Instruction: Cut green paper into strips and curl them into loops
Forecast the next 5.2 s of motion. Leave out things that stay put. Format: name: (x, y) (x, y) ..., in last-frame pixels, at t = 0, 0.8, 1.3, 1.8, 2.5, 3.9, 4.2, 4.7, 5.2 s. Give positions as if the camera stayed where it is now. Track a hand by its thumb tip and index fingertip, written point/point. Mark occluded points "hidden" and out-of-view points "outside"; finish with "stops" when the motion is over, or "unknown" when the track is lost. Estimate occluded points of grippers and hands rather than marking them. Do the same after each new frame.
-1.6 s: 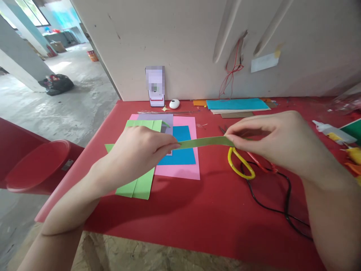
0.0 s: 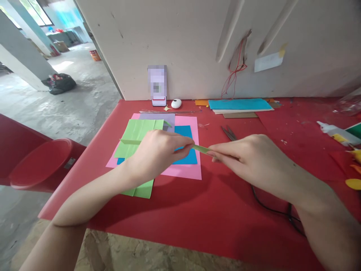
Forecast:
folded green paper strip: (197, 148) (210, 147) (224, 152) (213, 156) (225, 146) (200, 153) (205, 141) (224, 151) (245, 148)
left hand: (189, 143)/(191, 149) (179, 136)/(180, 143) (196, 149)/(205, 128) (195, 150)/(200, 137) (184, 141)/(186, 122) (197, 154)/(194, 156) (188, 146)/(180, 161) (196, 155)/(185, 170) (189, 138)/(186, 152)
right hand: (208, 150)/(209, 160) (227, 150)/(222, 159) (211, 143)/(210, 153) (206, 147)/(222, 161) (234, 155)/(245, 159) (207, 152)/(202, 158) (256, 122)/(253, 127) (214, 149)/(209, 152) (227, 149)/(227, 156)

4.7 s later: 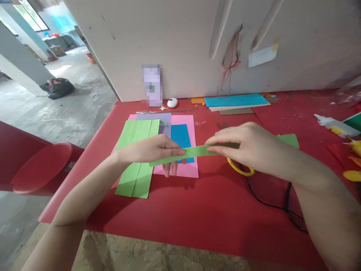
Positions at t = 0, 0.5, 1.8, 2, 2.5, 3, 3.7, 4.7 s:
folded green paper strip: (217, 149) (239, 145) (260, 127) (239, 138) (213, 149) (196, 151) (174, 138) (167, 113)
left hand: (190, 154)/(180, 169) (183, 137)/(181, 152) (162, 113)/(165, 116) (189, 143)/(190, 145) (186, 143)/(187, 150) (183, 144)/(179, 149) (167, 134)/(164, 144) (179, 119)/(176, 134)
right hand: (207, 147)/(203, 150) (221, 147)/(221, 153) (260, 122)/(261, 127) (212, 140)/(206, 142) (199, 144)/(200, 148) (197, 145)/(196, 151) (233, 127)/(234, 131) unknown

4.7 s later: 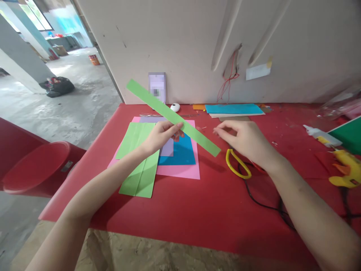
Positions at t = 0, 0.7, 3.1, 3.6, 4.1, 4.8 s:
folded green paper strip: (174, 117) (165, 108) (153, 95) (143, 89) (152, 91) (164, 92)
scissors with red and yellow handles: (240, 160) (235, 144) hidden (221, 180) (226, 182) (227, 186)
left hand: (185, 123)/(181, 137) (165, 104)/(168, 119) (154, 96)/(159, 102) (190, 153)/(192, 157) (195, 153)/(189, 158) (192, 149)/(186, 156)

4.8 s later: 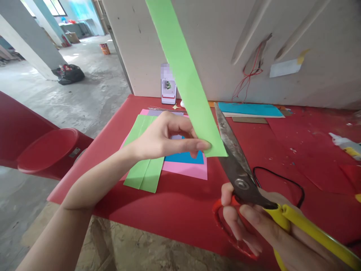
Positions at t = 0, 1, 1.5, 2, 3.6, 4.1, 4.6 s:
folded green paper strip: (186, 79) (183, 88) (184, 92) (197, 92) (190, 95) (158, 70) (183, 100)
scissors with red and yellow handles: (247, 192) (239, 194) (238, 194) (239, 193) (236, 190) (227, 181) hidden
left hand: (211, 148)/(202, 154) (218, 166)/(202, 170) (216, 170)/(205, 175) (217, 155)/(208, 158) (212, 131)/(195, 146) (181, 91)/(173, 110) (188, 108)/(184, 115)
right hand: (237, 201)/(226, 220) (223, 197)/(216, 219) (218, 196)/(206, 205) (223, 195)/(221, 224) (220, 188)/(220, 215) (211, 187)/(205, 180) unknown

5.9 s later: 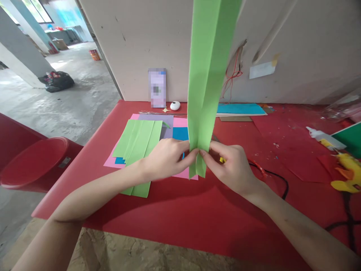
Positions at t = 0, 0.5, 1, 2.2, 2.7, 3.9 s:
folded green paper strip: (208, 83) (182, 123) (169, 147) (185, 137) (197, 135) (192, 115)
left hand: (197, 149)/(180, 158) (193, 132)/(187, 147) (179, 108)/(173, 127) (188, 118)/(191, 136) (192, 126)/(191, 136) (195, 136)/(192, 132)
right hand: (200, 151)/(211, 163) (194, 163)/(210, 172) (182, 170)/(192, 181) (194, 157)/(204, 174) (199, 153)/(219, 165) (200, 155)/(217, 166)

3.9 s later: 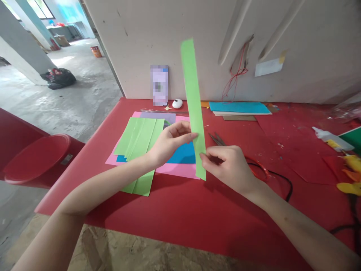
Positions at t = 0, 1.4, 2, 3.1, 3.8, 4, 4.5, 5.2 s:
folded green paper strip: (195, 113) (224, 102) (228, 121) (207, 153) (203, 158) (200, 158) (202, 186) (205, 195)
left hand: (198, 134)/(195, 131) (212, 152)/(200, 167) (208, 151)/(181, 158) (205, 153)/(184, 160) (200, 150)/(179, 154) (199, 141)/(187, 150) (207, 148)/(187, 156) (203, 145)/(185, 159)
right hand: (202, 154)/(220, 166) (211, 155)/(204, 164) (216, 153)/(232, 172) (209, 149)/(209, 159) (208, 146)/(221, 160) (205, 149)/(211, 161) (199, 147)/(204, 158) (201, 147)/(207, 155)

